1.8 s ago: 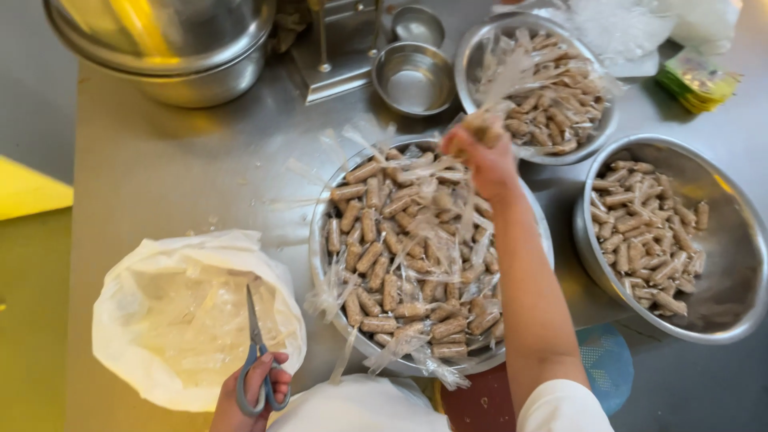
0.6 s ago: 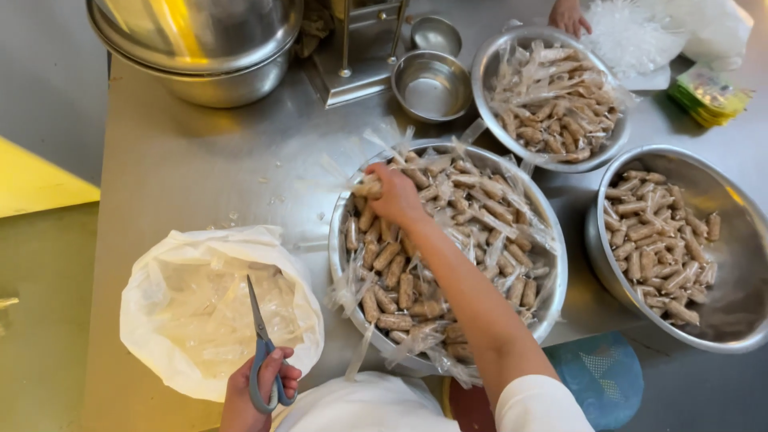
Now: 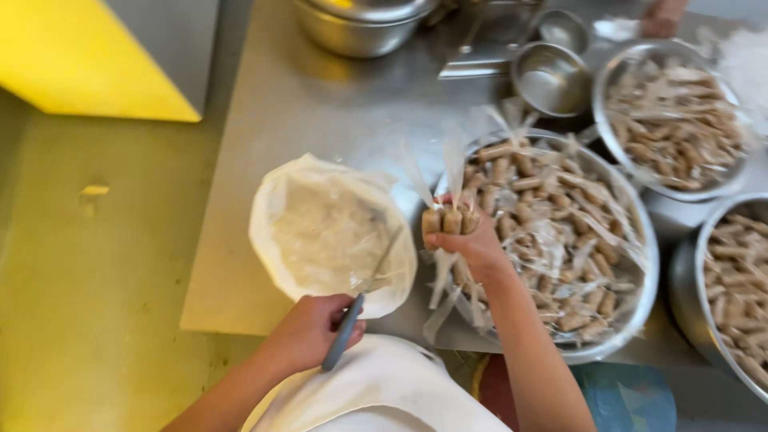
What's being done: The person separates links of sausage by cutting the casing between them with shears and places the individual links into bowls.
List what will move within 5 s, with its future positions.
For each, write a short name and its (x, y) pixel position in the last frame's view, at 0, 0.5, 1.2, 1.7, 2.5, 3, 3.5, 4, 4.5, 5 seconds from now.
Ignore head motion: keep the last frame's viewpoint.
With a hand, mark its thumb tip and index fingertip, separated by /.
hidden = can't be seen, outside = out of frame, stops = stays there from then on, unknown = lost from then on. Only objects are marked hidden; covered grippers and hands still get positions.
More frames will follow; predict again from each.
grey-handled scissors: (360, 300) (331, 304) (328, 315) (324, 313) (335, 315) (359, 313) (361, 312) (361, 309) (351, 312) (341, 304)
bunch of sausage links in clear casing: (449, 221) (403, 250) (386, 260) (380, 265) (407, 206) (414, 209) (414, 213) (416, 220) (404, 233) (396, 240)
left hand: (362, 329)/(357, 323) (333, 337)/(320, 341) (326, 345)/(317, 345) (320, 343)/(322, 348) (331, 341)/(349, 358) (367, 331)/(371, 352) (368, 335)/(371, 350) (369, 332)/(375, 345) (356, 336)/(365, 349) (346, 320)/(355, 338)
right hand: (431, 237)/(441, 202) (395, 275)/(391, 236) (392, 275)/(377, 238) (393, 268)/(377, 240) (397, 210)/(400, 193) (416, 204)/(419, 190) (416, 205)/(413, 200) (419, 213)/(421, 211) (410, 223)/(413, 221) (394, 233)/(394, 227)

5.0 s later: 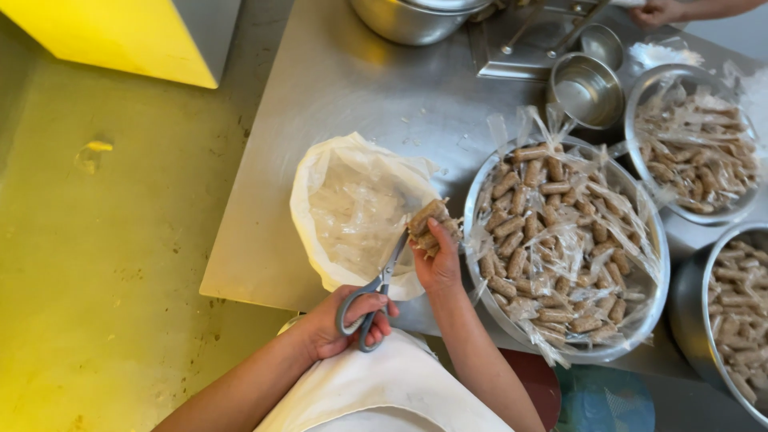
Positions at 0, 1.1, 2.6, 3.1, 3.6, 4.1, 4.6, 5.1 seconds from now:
grey-handled scissors: (382, 282) (295, 177) (332, 207) (361, 218) (402, 229) (423, 241) (452, 253) (454, 254)
bowl lined with white plastic bag: (366, 217) (374, 213) (381, 231) stops
bunch of sausage links in clear casing: hidden hidden hidden (508, 241) (515, 216) (618, 274) (680, 269) (636, 258)
left hand: (387, 298)/(393, 316) (313, 204)/(294, 173) (341, 233)/(329, 199) (364, 243)/(358, 207) (398, 251)/(401, 215) (419, 259)/(424, 226) (443, 268)/(454, 239) (443, 264)/(456, 237)
right hand: (431, 220)/(429, 214) (436, 254)/(441, 217) (505, 252)/(522, 256) (502, 248)/(514, 241) (503, 233)/(522, 215) (598, 284)/(603, 262) (659, 266)/(666, 262) (614, 258)/(616, 235)

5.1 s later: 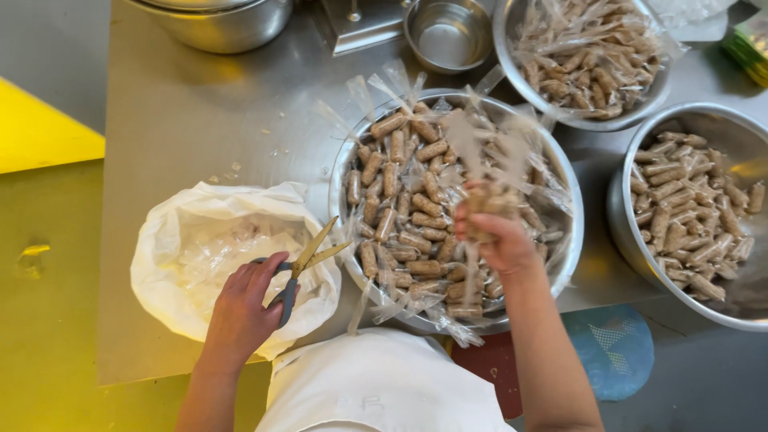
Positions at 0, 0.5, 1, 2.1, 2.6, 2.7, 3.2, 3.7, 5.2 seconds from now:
grey-handled scissors: (295, 271) (219, 292) (243, 331) (228, 347) (234, 347) (236, 345) (192, 356) (233, 336) (232, 334)
bunch of sausage links in clear casing: (490, 210) (413, 209) (305, 249) (292, 270) (287, 282) (282, 288) (282, 221) (289, 222) (303, 239)
left hand: (291, 285)/(285, 254) (250, 324)/(234, 292) (241, 367)/(236, 358) (224, 385)/(223, 385) (230, 381)/(229, 379) (235, 378)/(234, 377) (186, 387)/(214, 398) (242, 357)/(248, 375) (240, 352)/(251, 368)
right hand: (467, 217)/(465, 191) (391, 219)/(409, 194) (296, 287)/(296, 236) (293, 298)/(292, 266) (297, 301)/(295, 280) (293, 303)/(291, 285) (269, 226)/(273, 208) (283, 215)/(286, 207) (288, 231)/(308, 225)

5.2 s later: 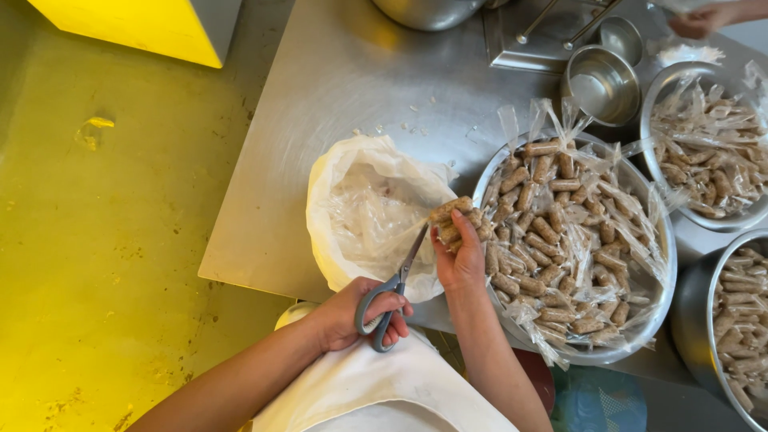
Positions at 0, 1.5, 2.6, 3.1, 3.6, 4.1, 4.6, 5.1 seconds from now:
grey-handled scissors: (398, 282) (402, 262) (422, 246) (436, 246) (430, 250) (420, 286) (380, 285) (367, 282)
bunch of sausage links in clear casing: hidden hidden (566, 134) (602, 196) (539, 226) (518, 230) (452, 247) (428, 246)
left hand: (406, 301)/(406, 318) (411, 269)/(416, 283) (433, 258)/(437, 268) (447, 257)/(449, 268) (441, 263)/(441, 274) (410, 312)/(401, 316) (372, 312)/(362, 309) (363, 314)/(356, 316)
right hand: (453, 212)/(462, 212) (562, 187)/(563, 165) (562, 147)/(564, 139) (584, 200)/(593, 185) (539, 239)/(549, 222) (495, 245)/(502, 224) (445, 270)/(444, 236) (426, 259)/(425, 240)

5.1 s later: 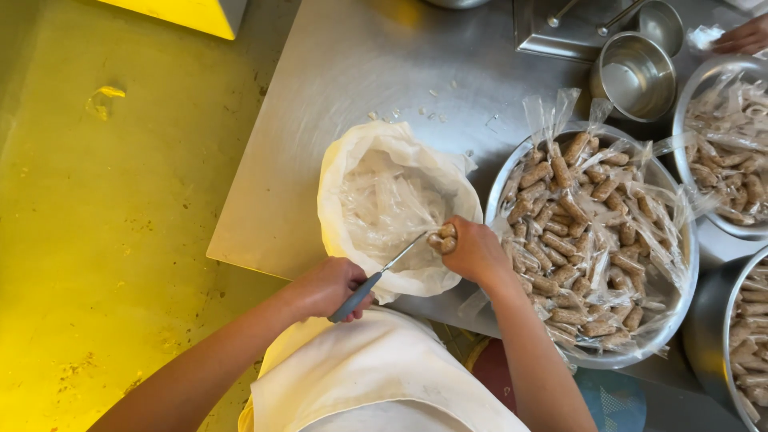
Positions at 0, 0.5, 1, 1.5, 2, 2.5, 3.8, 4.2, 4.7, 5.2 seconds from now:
grey-handled scissors: (379, 274) (380, 278) (378, 278) (380, 271) (376, 270) (427, 301) (422, 286) stops
bunch of sausage links in clear casing: (443, 239) (431, 227) (425, 233) (424, 232) (420, 233) (504, 197) (477, 214) (470, 218) (470, 221) (481, 219)
left hand: (374, 306)/(367, 307) (371, 309)/(365, 309) (379, 309)/(370, 311) (382, 306)/(374, 308) (372, 300)/(369, 301) (425, 325)/(425, 344) (426, 315)/(418, 323) (430, 310)/(426, 323) stops
right hand: (440, 253)/(440, 233) (436, 242)/(439, 230) (430, 241)/(437, 234) (431, 243)/(434, 231) (430, 242)/(425, 220) (508, 192)/(507, 175) (480, 211)/(484, 190) (472, 215)/(479, 193) (474, 216)/(481, 200) (484, 218)/(495, 203)

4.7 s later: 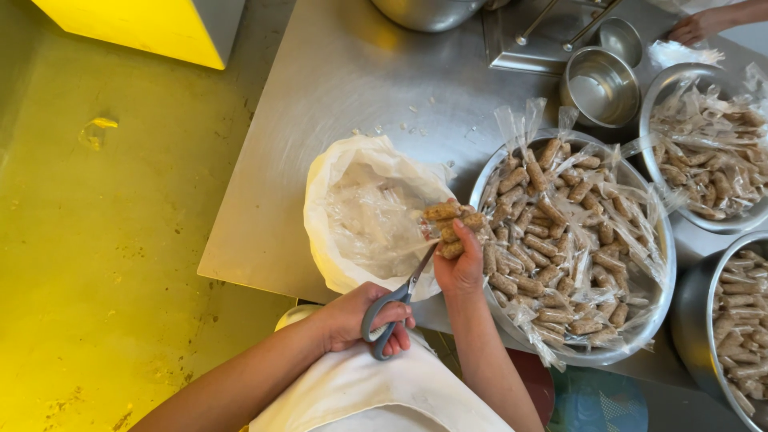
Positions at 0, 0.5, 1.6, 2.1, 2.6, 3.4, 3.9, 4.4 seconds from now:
grey-handled scissors: (407, 289) (411, 286) (383, 281) (378, 267) (409, 262) (427, 257) (433, 255) (443, 251)
bunch of sausage links in clear casing: (452, 226) (462, 222) (448, 235) outside hidden hidden hidden hidden
bunch of sausage links in clear casing: hidden hidden hidden hidden hidden (722, 251) (536, 256) (608, 244)
left hand: (413, 311)/(409, 328) (415, 311)/(413, 328) (391, 293)/(390, 313) (381, 278)/(386, 294) (417, 270)/(417, 287) (437, 267)/(438, 281) (443, 266)/(443, 277) (453, 265)/(453, 275)
right hand: (455, 220)/(462, 205) (464, 221)/(474, 207) (450, 226)/(457, 221) outside (629, 253)/(634, 239) (695, 243)/(716, 240) (555, 267)/(548, 245) (598, 245)/(616, 251)

